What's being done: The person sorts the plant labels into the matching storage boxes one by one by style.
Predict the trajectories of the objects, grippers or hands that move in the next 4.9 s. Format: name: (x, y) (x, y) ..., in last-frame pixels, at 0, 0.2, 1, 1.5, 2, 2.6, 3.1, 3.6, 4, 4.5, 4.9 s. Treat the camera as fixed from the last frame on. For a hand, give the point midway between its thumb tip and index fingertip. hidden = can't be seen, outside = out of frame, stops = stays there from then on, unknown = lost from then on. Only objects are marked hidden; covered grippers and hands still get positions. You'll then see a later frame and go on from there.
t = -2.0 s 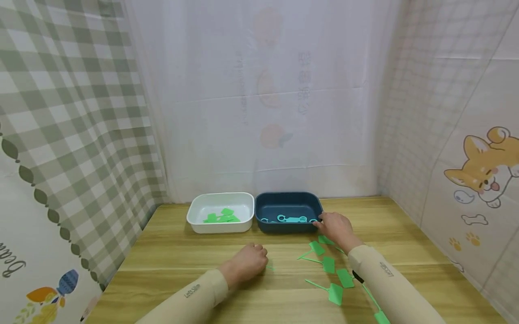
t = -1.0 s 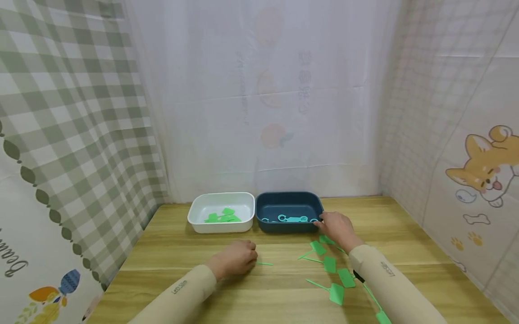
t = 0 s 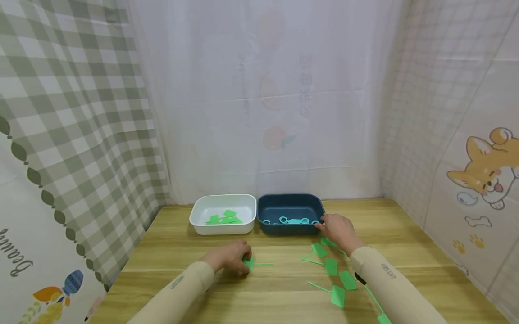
green plant label: (250, 264) (249, 262) (260, 267) (267, 269) (249, 262) (250, 263) (250, 265) (250, 259) (250, 255) (264, 265) (251, 260)
left hand: (253, 268) (255, 268) (270, 274) (268, 269) (253, 266) (251, 267) (253, 270) (273, 273) (276, 273) (267, 263) (252, 262)

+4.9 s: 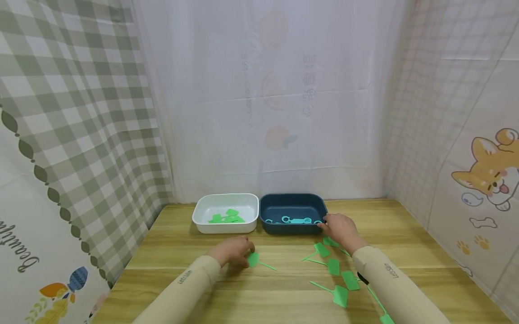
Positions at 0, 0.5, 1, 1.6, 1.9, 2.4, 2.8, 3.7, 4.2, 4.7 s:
green plant label: (253, 259) (254, 260) (256, 260) (270, 265) (269, 264) hidden hidden (253, 262) stops
left hand: (254, 262) (249, 263) (261, 265) (264, 264) (264, 262) (277, 268) (279, 266) (254, 265) (253, 266) (257, 264)

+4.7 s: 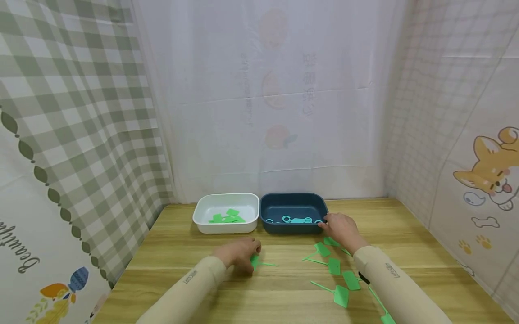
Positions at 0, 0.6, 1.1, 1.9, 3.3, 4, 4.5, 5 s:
green plant label: (255, 262) (254, 260) (254, 260) hidden hidden (235, 214) hidden hidden
left hand: (257, 264) (257, 264) (257, 264) (270, 256) (273, 256) (241, 201) (277, 246) (301, 269)

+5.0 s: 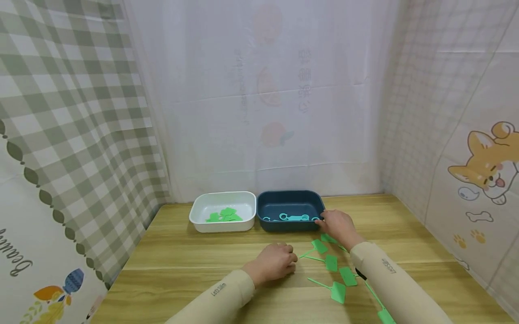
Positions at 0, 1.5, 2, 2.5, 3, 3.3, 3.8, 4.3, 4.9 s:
green plant label: (338, 292) (338, 292) (337, 292) (336, 289) (330, 286) (330, 285) (328, 286) (325, 285) (327, 290)
left hand: (298, 266) (307, 275) (315, 282) (315, 280) (330, 289) (333, 289) (327, 288) (297, 280) (304, 286)

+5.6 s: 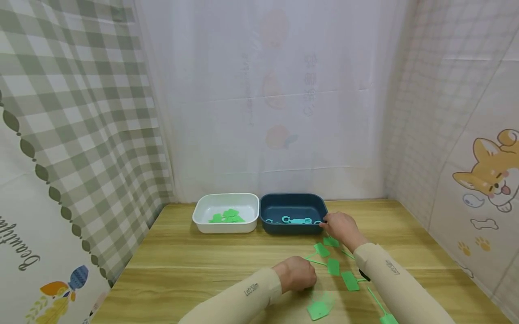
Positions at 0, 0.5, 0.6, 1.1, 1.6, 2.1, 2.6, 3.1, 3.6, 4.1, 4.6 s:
green plant label: (318, 310) (312, 310) (313, 310) (312, 308) (353, 320) (353, 320) (292, 285) (272, 263) (275, 263) stops
left hand: (309, 288) (312, 288) (313, 296) (311, 296) (303, 279) (327, 320) (276, 271) stops

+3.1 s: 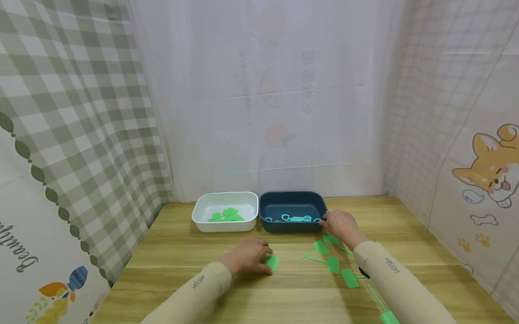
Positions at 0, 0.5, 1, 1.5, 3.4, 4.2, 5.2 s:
green plant label: (272, 262) (275, 261) (275, 260) (276, 261) (230, 215) hidden hidden
green plant label: (321, 247) (321, 247) (321, 247) (321, 247) (321, 247) (321, 247) (309, 253)
left hand: (274, 267) (276, 268) (278, 266) (277, 268) (227, 215) (307, 263) (292, 256)

